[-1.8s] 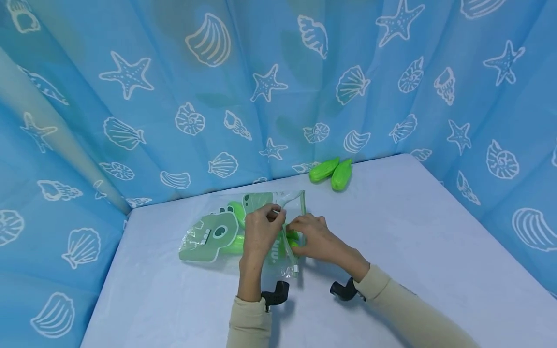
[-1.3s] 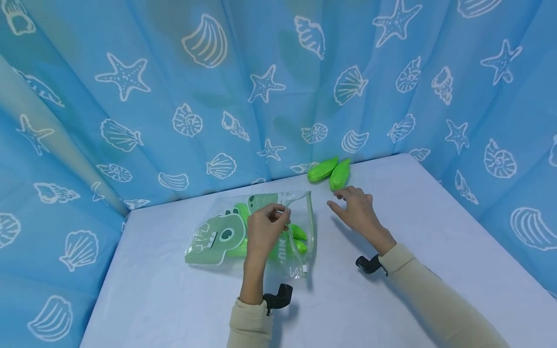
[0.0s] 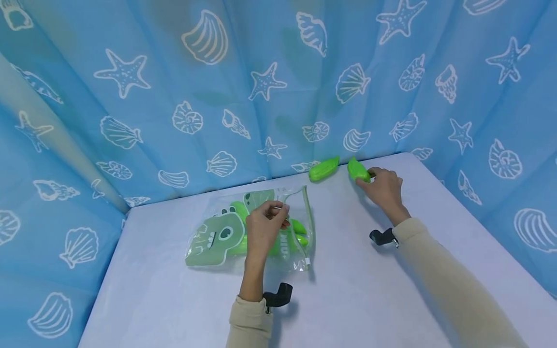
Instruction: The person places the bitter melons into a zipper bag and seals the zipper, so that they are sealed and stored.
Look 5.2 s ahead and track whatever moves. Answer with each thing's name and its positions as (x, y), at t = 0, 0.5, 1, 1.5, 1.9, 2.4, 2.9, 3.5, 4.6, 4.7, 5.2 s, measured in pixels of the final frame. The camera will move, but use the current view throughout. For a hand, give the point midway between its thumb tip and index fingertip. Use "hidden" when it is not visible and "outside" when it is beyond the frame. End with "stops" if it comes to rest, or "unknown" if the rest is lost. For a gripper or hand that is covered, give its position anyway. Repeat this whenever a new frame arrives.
green bitter melon: (359, 172) (353, 191) (336, 216) (321, 227) (312, 224) (302, 219) (295, 217) stops
right hand: (364, 177) (365, 196) (352, 218) (338, 226) (325, 222) (313, 217) (301, 215) (298, 211) (330, 174) stops

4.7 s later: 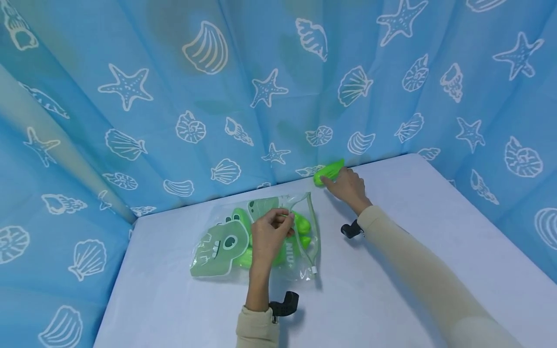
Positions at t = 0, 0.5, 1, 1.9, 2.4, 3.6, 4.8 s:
green bitter melon: (328, 173) (329, 171) (339, 171) (339, 200) (332, 216) (301, 215) (295, 214)
right hand: (333, 177) (331, 174) (340, 182) (353, 205) (347, 220) (308, 212) (322, 196)

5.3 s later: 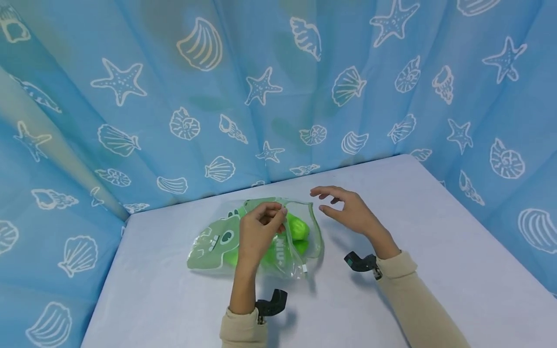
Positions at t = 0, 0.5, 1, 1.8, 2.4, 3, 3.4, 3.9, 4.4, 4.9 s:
clear zipper bag with green cartoon print: (257, 240) (268, 245) (288, 257) (320, 238) (300, 217) (302, 213) (301, 218) stops
green bitter melon: (296, 228) (291, 232) (297, 249) hidden hidden hidden hidden hidden hidden hidden
left hand: (290, 207) (276, 208) (274, 210) (285, 256) (233, 215) (226, 206) (229, 206) stops
right hand: (318, 198) (316, 206) (326, 222) (379, 187) (382, 178) (387, 159) (275, 195) (238, 207) (251, 204) (265, 199)

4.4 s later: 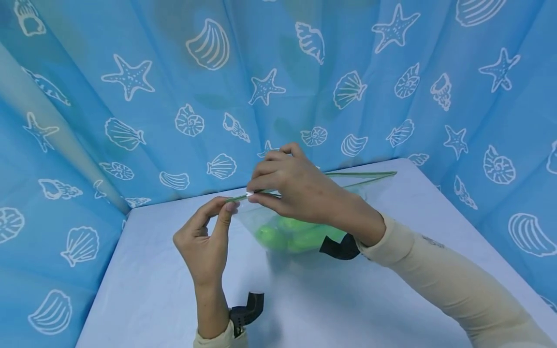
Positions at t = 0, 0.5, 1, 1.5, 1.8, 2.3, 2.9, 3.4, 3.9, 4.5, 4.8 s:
right hand: (255, 198) (268, 194) (281, 192) (290, 192) (295, 191) (305, 191) (315, 190) (323, 189) (331, 190) (336, 190) (342, 190)

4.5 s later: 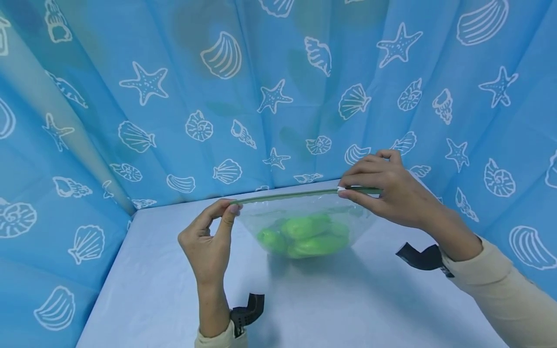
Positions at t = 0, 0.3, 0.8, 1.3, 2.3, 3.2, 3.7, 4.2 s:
clear zipper bag with green cartoon print: (305, 222) (306, 223) (306, 223) (308, 225) (307, 225) (291, 193) (281, 163) (291, 210)
left hand: (240, 202) (240, 202) (239, 203) (239, 204) (237, 203) (240, 140) (238, 135) (245, 236)
right hand: (342, 195) (348, 195) (355, 196) (363, 197) (378, 197) (349, 142) (333, 129) (351, 221)

